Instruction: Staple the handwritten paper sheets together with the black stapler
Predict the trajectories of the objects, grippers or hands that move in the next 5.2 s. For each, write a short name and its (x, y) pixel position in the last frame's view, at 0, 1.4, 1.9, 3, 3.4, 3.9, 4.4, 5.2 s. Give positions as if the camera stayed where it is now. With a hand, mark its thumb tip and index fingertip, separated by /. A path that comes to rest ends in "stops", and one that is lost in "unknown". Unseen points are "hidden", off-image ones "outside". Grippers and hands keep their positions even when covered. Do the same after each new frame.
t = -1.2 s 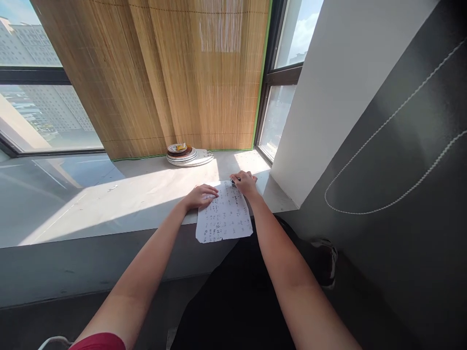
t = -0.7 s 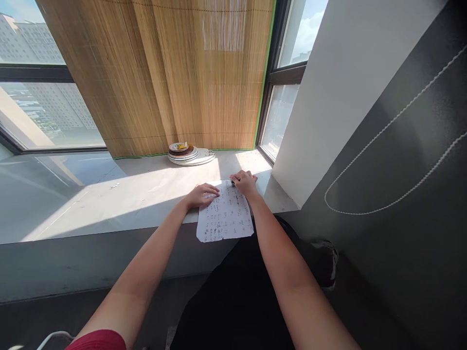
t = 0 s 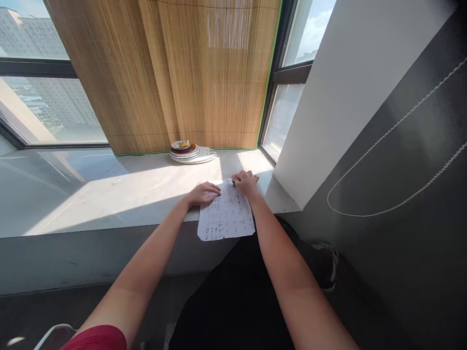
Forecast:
handwritten paper sheets: (226, 212) (226, 212) (226, 212) (220, 212) (239, 206) (237, 206) (189, 213) (225, 202)
black stapler: (236, 181) (236, 181) (243, 180) (218, 186) (242, 184) stops
left hand: (217, 197)/(221, 197) (216, 197)/(220, 197) (216, 197)/(220, 197) (204, 180)/(206, 184) (205, 183)/(207, 187) (197, 182)/(200, 186) (161, 183)/(167, 184) (204, 195)/(210, 190)
right hand: (235, 176)/(230, 181) (234, 176)/(230, 183) (233, 179)/(231, 186) (218, 190)/(215, 182) (238, 183)/(239, 175) (240, 177)/(239, 173) (186, 179)/(186, 171) (231, 167)/(229, 174)

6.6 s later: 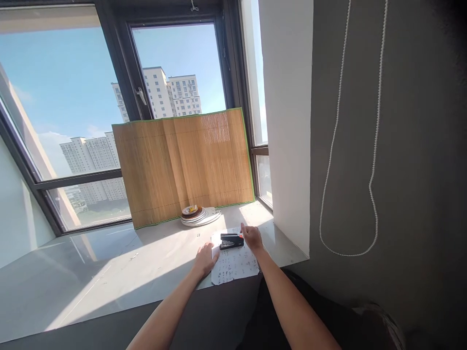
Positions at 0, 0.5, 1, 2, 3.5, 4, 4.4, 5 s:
black stapler: (232, 240) (232, 240) (232, 240) (215, 242) (223, 240) (228, 241) stops
left hand: (217, 251)/(216, 248) (218, 251)/(216, 247) (218, 251)/(215, 245) (196, 241)/(206, 238) (221, 243)/(220, 246) (212, 239)/(216, 246) (214, 241)/(216, 248) (203, 238)/(204, 236)
right hand: (241, 223)/(238, 236) (245, 223)/(241, 234) (242, 225)/(239, 234) (219, 244)/(214, 247) (219, 247)/(218, 249) (235, 230)/(231, 232) (251, 231)/(250, 231) (252, 223)/(250, 223)

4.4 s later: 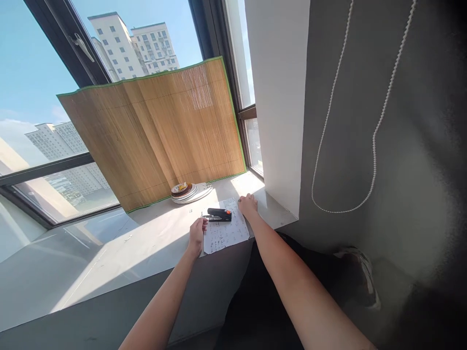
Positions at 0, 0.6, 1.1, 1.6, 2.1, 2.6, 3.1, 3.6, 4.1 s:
black stapler: (219, 215) (219, 215) (219, 215) (218, 215) (217, 218) (216, 219) (218, 218) (219, 216) (213, 224)
left hand: (204, 218)/(207, 224) (195, 216)/(196, 213) (193, 226)/(198, 225) (196, 221)/(198, 223) (203, 225)/(207, 224) (204, 224)/(206, 224) (204, 224)/(206, 223) (204, 226)/(205, 223) (204, 228)/(202, 230)
right hand: (242, 203)/(241, 203) (243, 195)/(242, 195) (246, 200)/(242, 198) (218, 220)/(217, 215) (219, 222)/(217, 218) (219, 222)/(217, 220) (221, 221)/(218, 218) (222, 218)/(218, 216) (216, 225)/(210, 223)

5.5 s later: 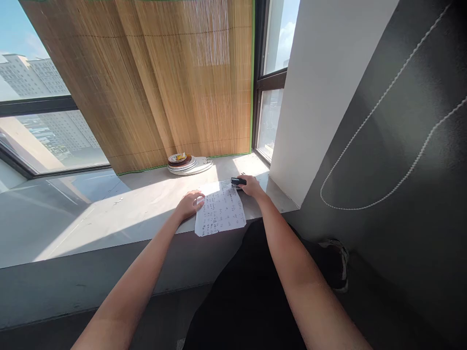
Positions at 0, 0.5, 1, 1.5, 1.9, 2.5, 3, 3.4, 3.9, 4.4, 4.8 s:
handwritten paper sheets: (220, 209) (220, 211) (221, 211) (221, 211) (221, 212) (221, 210) (219, 213) (236, 204) (241, 205) (226, 211) (193, 217)
black stapler: (239, 182) (234, 182) (235, 182) (233, 183) (233, 183) (239, 180) (218, 185) (238, 183) (225, 187) stops
left hand: (203, 201)/(206, 198) (204, 204)/(207, 199) (203, 204)/(207, 200) (204, 204)/(207, 199) (204, 204)/(207, 200) (203, 204)/(206, 200) (199, 198)/(205, 194) (198, 197)/(202, 197) (194, 198)/(200, 196) (187, 195)/(191, 190) (161, 200)/(163, 196)
right hand: (239, 184)/(235, 178) (238, 182)/(229, 178) (239, 183)/(228, 179) (238, 184)/(228, 179) (237, 185)/(227, 180) (244, 185)/(235, 174) (222, 189)/(216, 180) (235, 187)/(237, 177) (249, 176)/(243, 173) (222, 183)/(222, 178) (194, 189)/(196, 179)

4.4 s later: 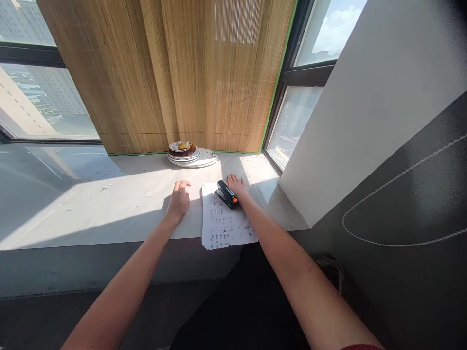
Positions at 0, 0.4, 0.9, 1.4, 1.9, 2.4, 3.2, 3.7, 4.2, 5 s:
handwritten paper sheets: (227, 217) (192, 225) (247, 216) stops
black stapler: (227, 194) (227, 194) (227, 194) (227, 194) (225, 183) (226, 187) (229, 191) (229, 188) stops
left hand: (185, 192)/(190, 188) (155, 195)/(158, 190) (202, 204)/(208, 200) (204, 203)/(208, 198) (202, 202)/(206, 198) (201, 200)/(205, 199) (202, 195)/(203, 195) (210, 182)/(212, 182) unknown
right hand: (225, 183)/(226, 177) (194, 186)/(196, 174) (232, 180)/(232, 174) (246, 169)/(241, 166) (221, 193)/(229, 185) (231, 195)/(230, 187) (239, 193)/(239, 186) (240, 188)/(242, 189) (235, 198)/(236, 192) (240, 193)/(231, 191)

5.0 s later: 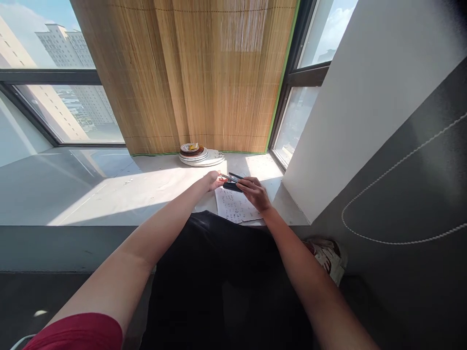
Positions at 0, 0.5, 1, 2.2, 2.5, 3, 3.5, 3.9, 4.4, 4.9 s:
black stapler: (235, 183) (240, 188) (238, 193) (238, 193) (238, 193) (239, 190) (239, 186) stops
strip of staples: hidden (227, 175) (243, 176) hidden hidden hidden hidden hidden hidden hidden
left hand: (223, 170)/(227, 173) (221, 162)/(222, 162) (249, 182)/(241, 176) (209, 183)/(209, 181) (216, 178)/(218, 176) (228, 181)/(228, 180) (227, 183)/(227, 182) (227, 177)/(227, 176) (230, 180)/(228, 179) (233, 186)/(232, 178)
right hand: (242, 187)/(234, 186) (242, 190)/(244, 187) (242, 185)/(240, 178) (260, 186)/(256, 179) (258, 187)/(254, 181) (238, 195)/(236, 189) (240, 192)/(242, 188) (241, 191)/(243, 187) stops

